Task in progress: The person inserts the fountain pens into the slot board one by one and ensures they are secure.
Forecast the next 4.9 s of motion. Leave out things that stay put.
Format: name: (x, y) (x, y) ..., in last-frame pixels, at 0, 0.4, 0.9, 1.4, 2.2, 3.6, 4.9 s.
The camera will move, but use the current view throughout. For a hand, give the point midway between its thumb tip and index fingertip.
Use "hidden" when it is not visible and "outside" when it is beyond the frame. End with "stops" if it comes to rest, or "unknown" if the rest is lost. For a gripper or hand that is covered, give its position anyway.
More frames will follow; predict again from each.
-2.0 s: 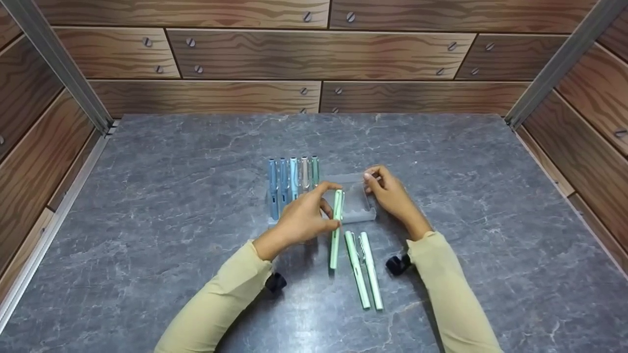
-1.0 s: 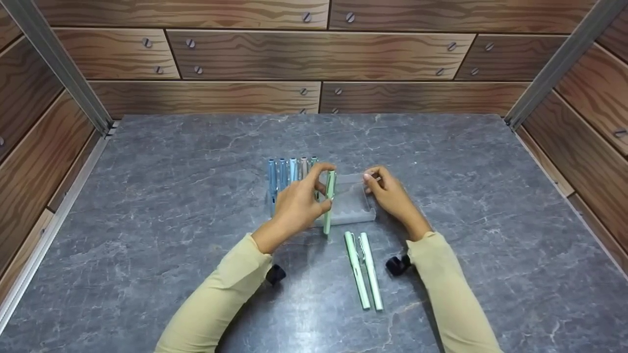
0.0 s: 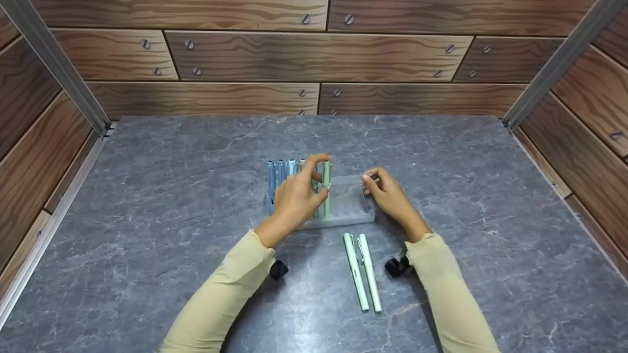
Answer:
left hand: (338, 178) (337, 182) (337, 182) (342, 182) (339, 175) (338, 176) (370, 219)

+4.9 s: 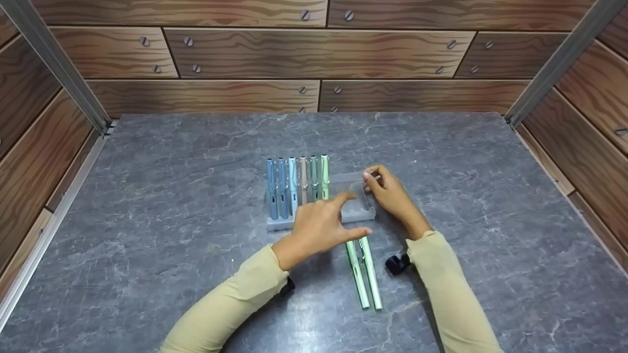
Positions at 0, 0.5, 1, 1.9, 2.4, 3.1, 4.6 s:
left hand: (371, 217) (372, 236) (369, 242) (362, 253) (363, 250) stops

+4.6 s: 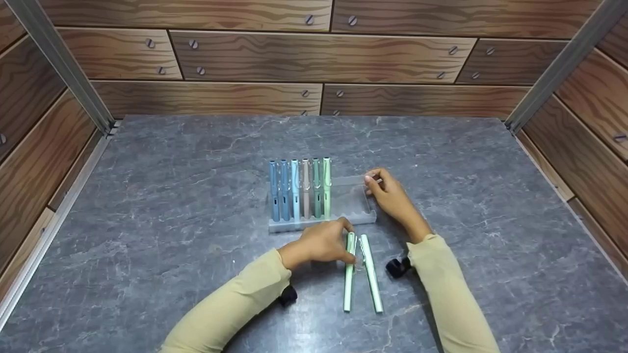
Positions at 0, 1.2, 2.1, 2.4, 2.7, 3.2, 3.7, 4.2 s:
light green fountain pen: (349, 273) (348, 237) (348, 215) (347, 205) (343, 199) (340, 192) stops
left hand: (363, 249) (361, 216) (359, 196) (357, 188) (354, 183) (351, 177) stops

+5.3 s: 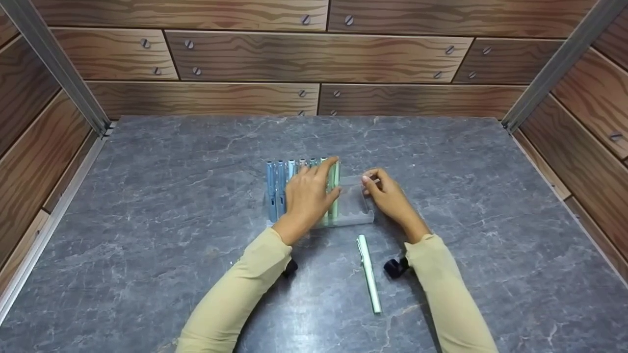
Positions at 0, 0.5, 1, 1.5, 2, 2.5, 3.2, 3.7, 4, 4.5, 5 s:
left hand: (347, 179) (346, 177) (346, 177) (356, 190) (368, 215) (374, 237) (369, 250) (369, 253) (368, 254) (365, 253) (367, 245)

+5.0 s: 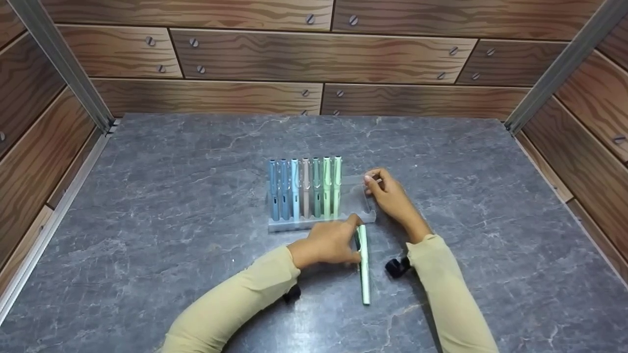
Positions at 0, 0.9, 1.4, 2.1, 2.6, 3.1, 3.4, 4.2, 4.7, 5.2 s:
pale mint fountain pen: (364, 265) (360, 261) (360, 259) (356, 243) (355, 226) (354, 212) (353, 205) (349, 192) stops
left hand: (368, 245) (369, 243) (369, 240) (367, 224) (364, 209) (362, 197) (359, 191) (355, 180) stops

